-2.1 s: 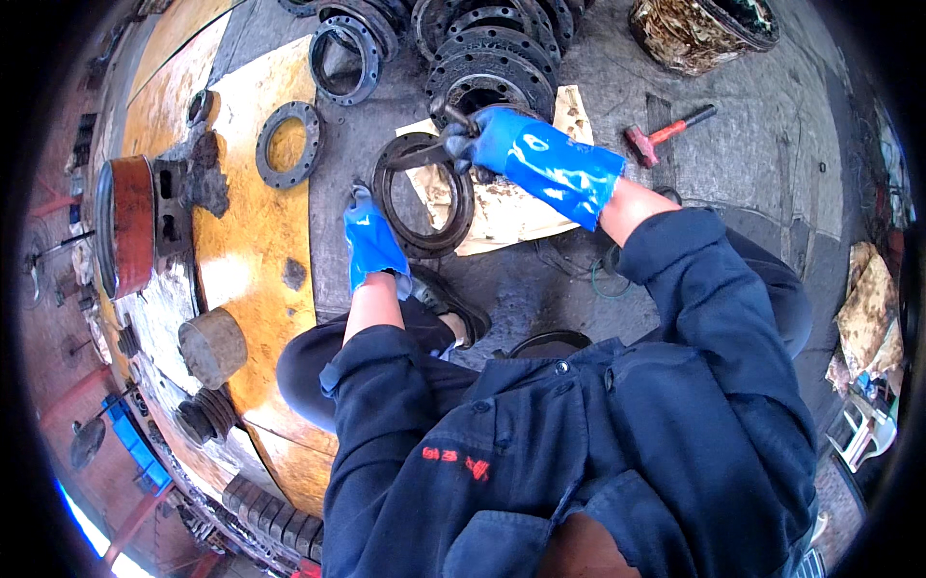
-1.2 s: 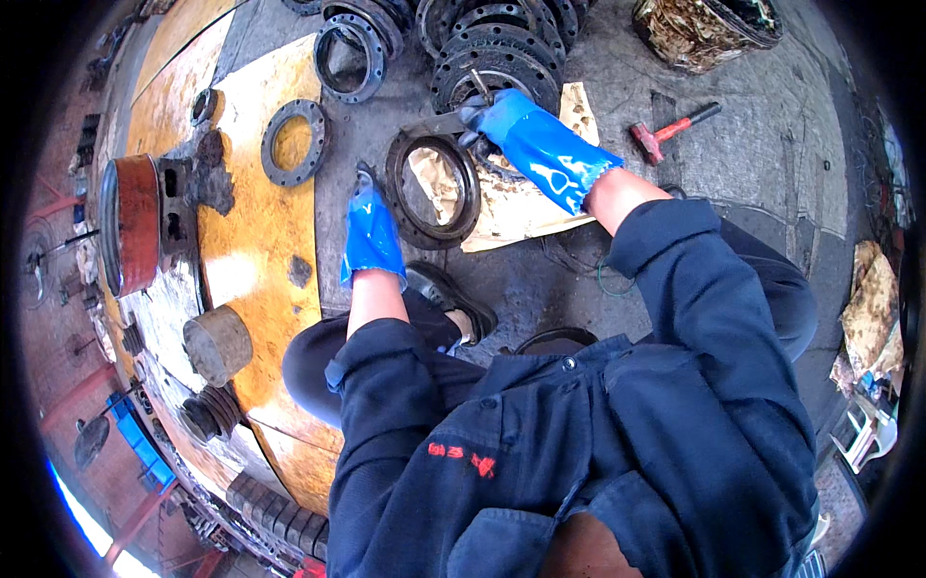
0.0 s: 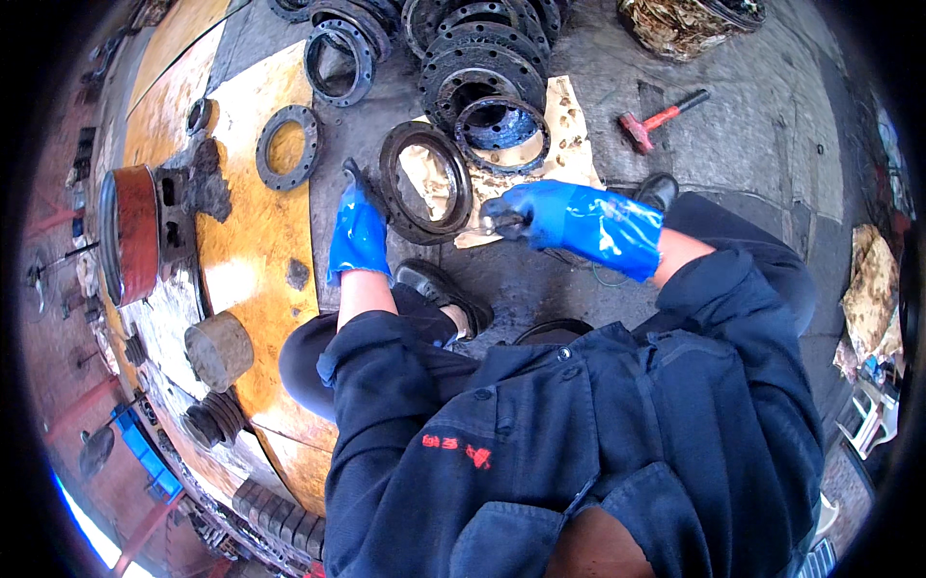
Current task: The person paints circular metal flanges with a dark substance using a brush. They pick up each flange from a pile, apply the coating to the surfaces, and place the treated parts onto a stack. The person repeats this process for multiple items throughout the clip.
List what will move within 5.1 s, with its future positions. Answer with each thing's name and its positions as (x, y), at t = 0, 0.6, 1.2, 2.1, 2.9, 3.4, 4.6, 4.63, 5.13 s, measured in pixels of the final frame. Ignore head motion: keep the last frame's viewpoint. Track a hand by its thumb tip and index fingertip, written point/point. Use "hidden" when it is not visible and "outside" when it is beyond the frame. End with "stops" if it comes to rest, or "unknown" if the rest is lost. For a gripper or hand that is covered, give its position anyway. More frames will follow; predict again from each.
metal scraper blade with long bolt: (489, 223) (739, 19) (676, 81) (593, 72) (562, 82) (574, 63) (770, 44) (767, 35) (553, 76)
thick dark metal flange: (425, 182) (428, 187) (452, 182) (293, 143) (282, 155) stops
thin dark metal ring: (502, 136) (502, 136) (502, 136) (502, 136) (502, 136) (502, 136) (508, 160) (510, 158) (368, 11)
left hand: (349, 163)/(382, 168) (396, 175)/(400, 174) (460, 180)/(452, 174) (297, 154)/(303, 148) (304, 168)/(298, 158) (302, 156)/(299, 154) (486, 151)/(489, 140) (484, 147)/(487, 137) (373, 33)/(379, 22)
right hand: (517, 231)/(481, 213) (740, 34)/(737, 21) (668, 85)/(655, 61) (604, 88)/(578, 51) (585, 77)/(593, 71) (628, 80)/(629, 83) (794, 60)/(746, 41) (795, 57)/(746, 37) (633, 68)/(604, 74)

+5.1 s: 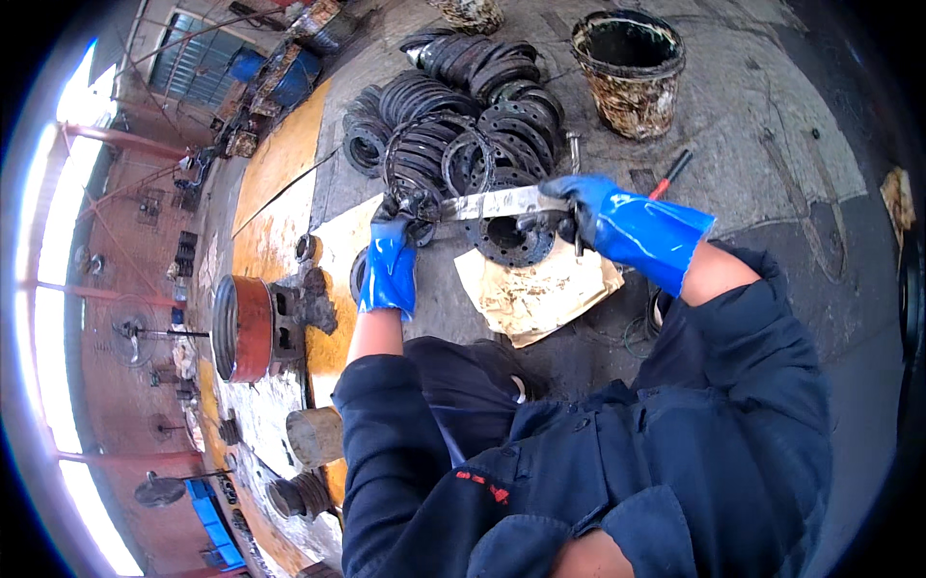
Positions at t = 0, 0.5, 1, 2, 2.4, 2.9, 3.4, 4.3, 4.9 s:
metal scraper blade with long bolt: (503, 204) (473, 210) (476, 210) (490, 216) (487, 189) (513, 197) (523, 200) (501, 190) (670, 84)
thin dark metal ring: (412, 181) (426, 167) (419, 176) (420, 170) (426, 186) (446, 208) (468, 236) (517, 248) (491, 241)
left hand: (417, 196)/(420, 187) (415, 211)/(415, 201) (410, 213)/(403, 202) (421, 208)/(413, 205) (421, 216)/(421, 210) (423, 229)/(429, 223) (420, 246)/(434, 242) (465, 245)/(477, 237) (477, 251)/(472, 241)
right hand: (546, 179)/(537, 189) (504, 188)/(500, 193) (510, 199)/(507, 198) (514, 246)/(498, 211) (536, 228)/(509, 199) (571, 221)/(529, 202) (597, 216)/(550, 204) (577, 199)/(537, 185) (689, 97)/(674, 91)

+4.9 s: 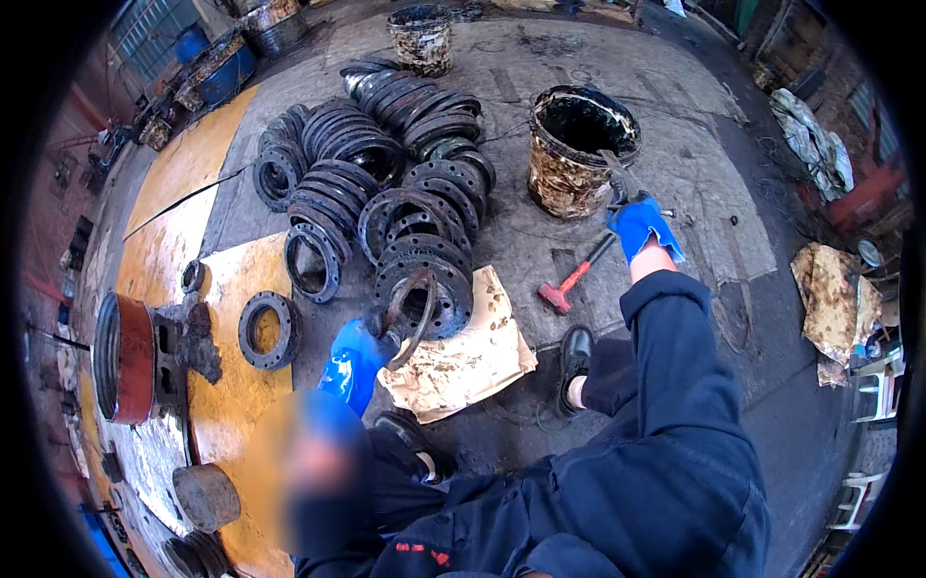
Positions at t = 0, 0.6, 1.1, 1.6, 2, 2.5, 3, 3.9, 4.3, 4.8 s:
metal scraper blade with long bolt: (616, 173) (460, 273) (400, 323) (403, 282) (408, 282) (437, 241) (462, 264) (613, 180) (578, 141) (413, 319)
thin dark metal ring: (409, 318) (400, 281) (396, 278) (391, 274) (383, 279) (387, 283) (374, 256) (362, 286) (355, 300) (393, 327)
left hand: (397, 331)/(390, 317) (367, 313)/(370, 299) (361, 292)/(364, 279) (363, 291)/(364, 281) (359, 300)/(358, 290) (356, 301)/(356, 292) (339, 289)/(342, 277) (335, 299)/(337, 287) (333, 297)/(334, 287) (367, 319)/(370, 305)
right hand: (632, 189)/(619, 180) (515, 290)/(489, 265) (470, 365)/(431, 334) (452, 336)/(426, 285) (444, 315)/(427, 287) (468, 262)/(459, 250) (499, 269)/(493, 274) (636, 213)/(632, 201) (621, 161)/(595, 156) (498, 342)/(460, 317)

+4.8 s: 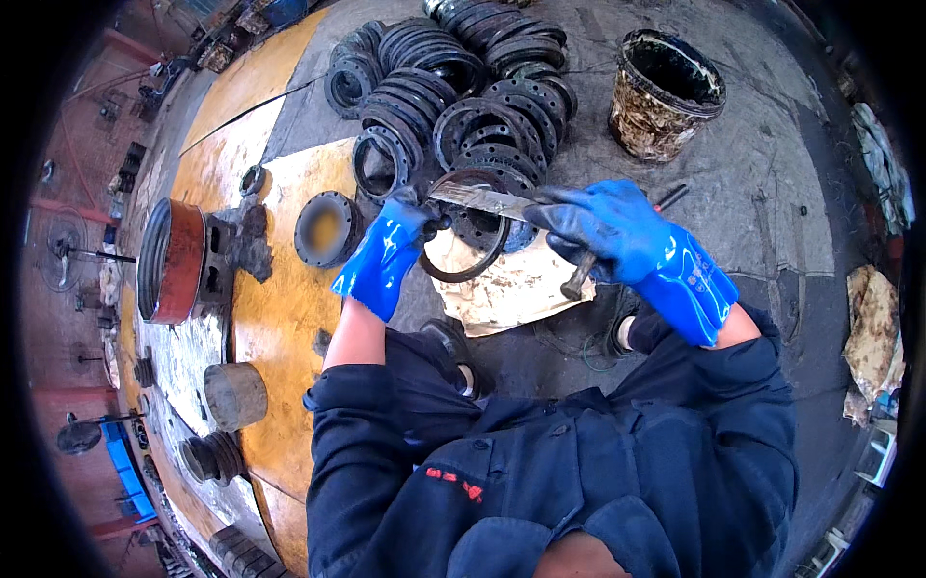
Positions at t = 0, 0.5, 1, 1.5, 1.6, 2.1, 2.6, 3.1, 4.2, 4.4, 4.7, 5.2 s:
metal scraper blade with long bolt: (492, 204) (487, 208) (508, 207) (538, 177) (538, 173) (546, 174) (536, 204) (521, 226) (683, 105) (690, 108) (692, 108) (540, 141)
thin dark metal ring: (463, 225) (462, 233) (456, 251) (455, 222) (454, 215) (445, 194) (437, 180) (427, 163) (427, 164) (434, 165) (448, 157) (466, 154)
left hand: (438, 213)/(443, 200) (441, 220)/(450, 202) (444, 221)/(447, 215) (419, 196)/(425, 193) (415, 192)/(423, 187) (397, 189)/(404, 202) (387, 187)/(391, 201) (387, 188)/(388, 203) (403, 172)/(405, 152) (412, 173)/(412, 151) (423, 167)/(423, 145) (446, 187)/(451, 155)
right hand: (574, 245)/(542, 206) (573, 249)/(533, 216) (574, 241)/(539, 204) (589, 196)/(571, 177) (581, 185)/(573, 174) (592, 172)/(582, 183) (579, 194)/(569, 199) (565, 219)/(582, 235) (693, 121)/(694, 118) (706, 125)/(702, 120) (703, 126)/(697, 120) (591, 140)/(575, 155)

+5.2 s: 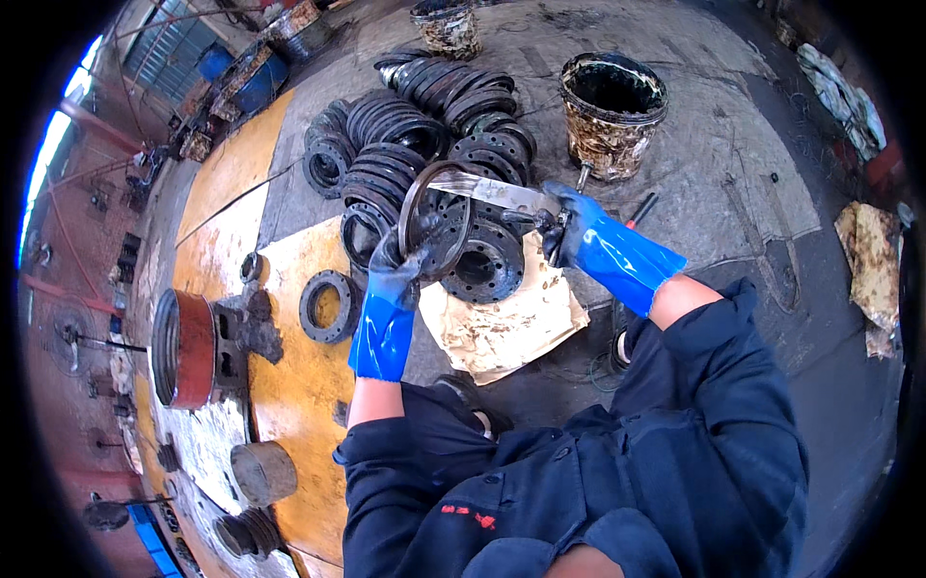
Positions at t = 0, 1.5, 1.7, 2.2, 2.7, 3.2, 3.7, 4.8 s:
metal scraper blade with long bolt: (499, 194) (493, 221) (509, 204) (522, 217) (516, 236) (508, 258) (615, 108) (488, 196)
thin dark metal ring: (437, 220) (441, 262) (437, 255) (427, 249) (413, 239) (395, 225) (397, 228) (435, 236)
left hand: (426, 253)/(425, 223) (408, 247)/(414, 243) (393, 241)/(401, 241) (380, 241)/(392, 242) (372, 246)/(381, 251) (344, 241)/(361, 222) (367, 235)/(368, 219) (394, 227)/(401, 215)
right hand: (544, 182)/(533, 199) (548, 254)/(521, 221) (549, 204)/(543, 207) (558, 197)/(556, 200) (551, 214)/(552, 229) (550, 240)/(550, 261) (640, 111)/(631, 118) (534, 191)/(524, 186)

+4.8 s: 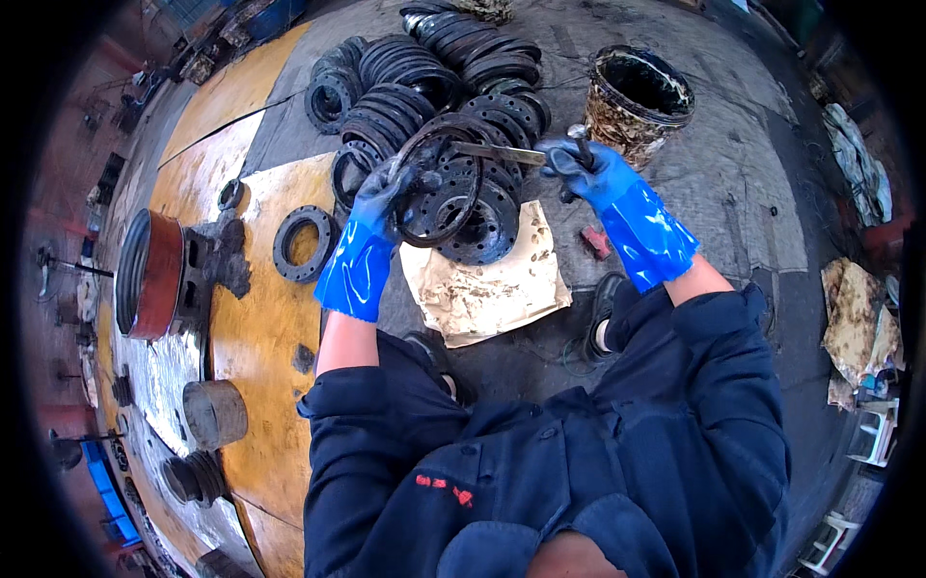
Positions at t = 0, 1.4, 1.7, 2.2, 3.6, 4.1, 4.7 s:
metal scraper blade with long bolt: (503, 153) (510, 155) (507, 190) (491, 212) (650, 136) (517, 177) outside
thin dark metal ring: (437, 185) (411, 179) (398, 175) (388, 163) (417, 183) (479, 191) outside
left hand: (397, 168)/(405, 157) (362, 187)/(374, 174) (359, 178)/(368, 164) (351, 172)/(356, 165) (401, 188)/(397, 169) (455, 217)/(459, 190) (453, 226)/(451, 221)
right hand: (555, 158)/(542, 151) (560, 163)/(549, 160) (552, 180)/(542, 184) (539, 200)/(532, 219) (655, 149)/(653, 139) (588, 198)/(554, 206) outside

